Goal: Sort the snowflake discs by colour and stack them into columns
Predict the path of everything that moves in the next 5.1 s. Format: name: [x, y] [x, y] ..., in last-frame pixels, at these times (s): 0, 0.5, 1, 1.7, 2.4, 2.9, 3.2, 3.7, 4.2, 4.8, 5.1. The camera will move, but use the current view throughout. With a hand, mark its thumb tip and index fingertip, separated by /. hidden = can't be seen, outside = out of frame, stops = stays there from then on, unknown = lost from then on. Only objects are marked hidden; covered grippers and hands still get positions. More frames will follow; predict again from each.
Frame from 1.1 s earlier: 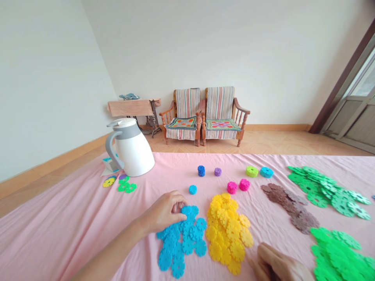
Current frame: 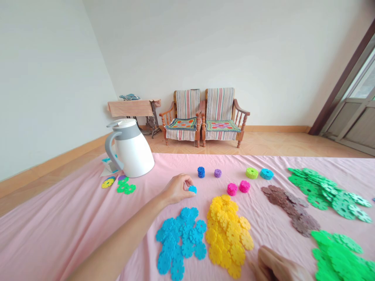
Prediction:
light blue snowflake disc: [201, 226] [201, 226] [201, 226] [201, 226] [202, 203] [193, 189] stops
left hand: [194, 195]/[193, 188] [195, 195]/[194, 187] [182, 222]/[187, 212] [170, 201]/[174, 201] [171, 200]/[175, 200] [171, 200]/[175, 200] [171, 200]/[175, 200] [170, 203]/[177, 196] [179, 197]/[189, 195] [183, 201]/[187, 202] [185, 233]/[195, 219]

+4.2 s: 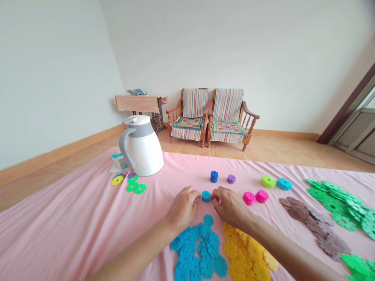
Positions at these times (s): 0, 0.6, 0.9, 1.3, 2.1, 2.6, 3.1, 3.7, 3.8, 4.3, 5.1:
light blue snowflake disc: hidden [205, 229] [205, 229] [208, 228] [206, 194] stops
left hand: [193, 201]/[203, 200] [198, 207]/[203, 208] [203, 243]/[214, 228] [203, 234]/[212, 225] [205, 199]/[207, 193] [187, 206]/[193, 206] [194, 195]/[202, 195] [195, 196]/[202, 200] [195, 197]/[202, 201] [185, 187]/[190, 186] [187, 187]/[191, 187]
right hand: [219, 202]/[213, 202] [230, 203]/[225, 206] [252, 221]/[247, 225] [259, 222]/[254, 224] [257, 223]/[252, 225] [261, 223]/[254, 221] [231, 206]/[220, 208] [220, 201]/[212, 203] [220, 201]/[212, 203] [224, 217]/[216, 216] [214, 228]/[209, 220]

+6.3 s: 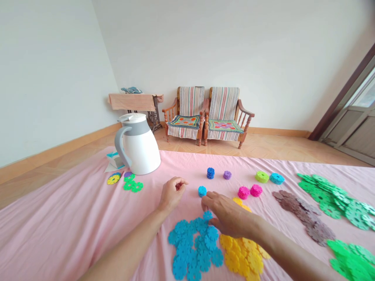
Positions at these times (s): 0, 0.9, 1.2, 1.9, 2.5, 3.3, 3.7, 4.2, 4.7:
light blue snowflake disc: [207, 215] [204, 187] [203, 189] [202, 189] [202, 189] [202, 189] hidden hidden hidden
light blue snowflake disc: hidden hidden hidden [201, 227] [201, 227] [201, 228] [205, 191] [202, 189] [203, 188]
left hand: [183, 186]/[188, 185] [192, 193]/[200, 192] [192, 194]/[201, 193] [192, 194]/[200, 194] [188, 191]/[195, 191] stops
right hand: [214, 222]/[206, 215] [206, 184]/[209, 188] [204, 186]/[208, 189] [213, 193]/[209, 193] [207, 223]/[202, 221] [200, 234]/[200, 228] [206, 195]/[205, 191] [203, 193]/[203, 189] [225, 231]/[212, 225]

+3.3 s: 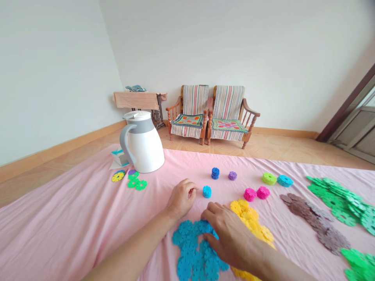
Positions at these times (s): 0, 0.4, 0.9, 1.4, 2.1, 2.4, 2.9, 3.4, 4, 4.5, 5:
light blue snowflake disc: [206, 229] [210, 191] [207, 189] [207, 188] [207, 188] hidden hidden hidden hidden hidden hidden
light blue snowflake disc: hidden [218, 234] [218, 234] [218, 234] [217, 217] [208, 188] [207, 189] [207, 188] [207, 188] hidden hidden
light blue snowflake disc: hidden hidden hidden hidden hidden [211, 229] [211, 229] [211, 229] [211, 229] [210, 186] [208, 187]
right hand: [205, 235]/[204, 229] [211, 196]/[210, 191] [207, 193]/[208, 189] [231, 233]/[218, 227] [224, 222]/[216, 213] [211, 193]/[208, 188] [212, 195]/[209, 188] [220, 237]/[207, 231] [217, 238]/[213, 234] [212, 190]/[209, 187] [210, 191]/[206, 188]

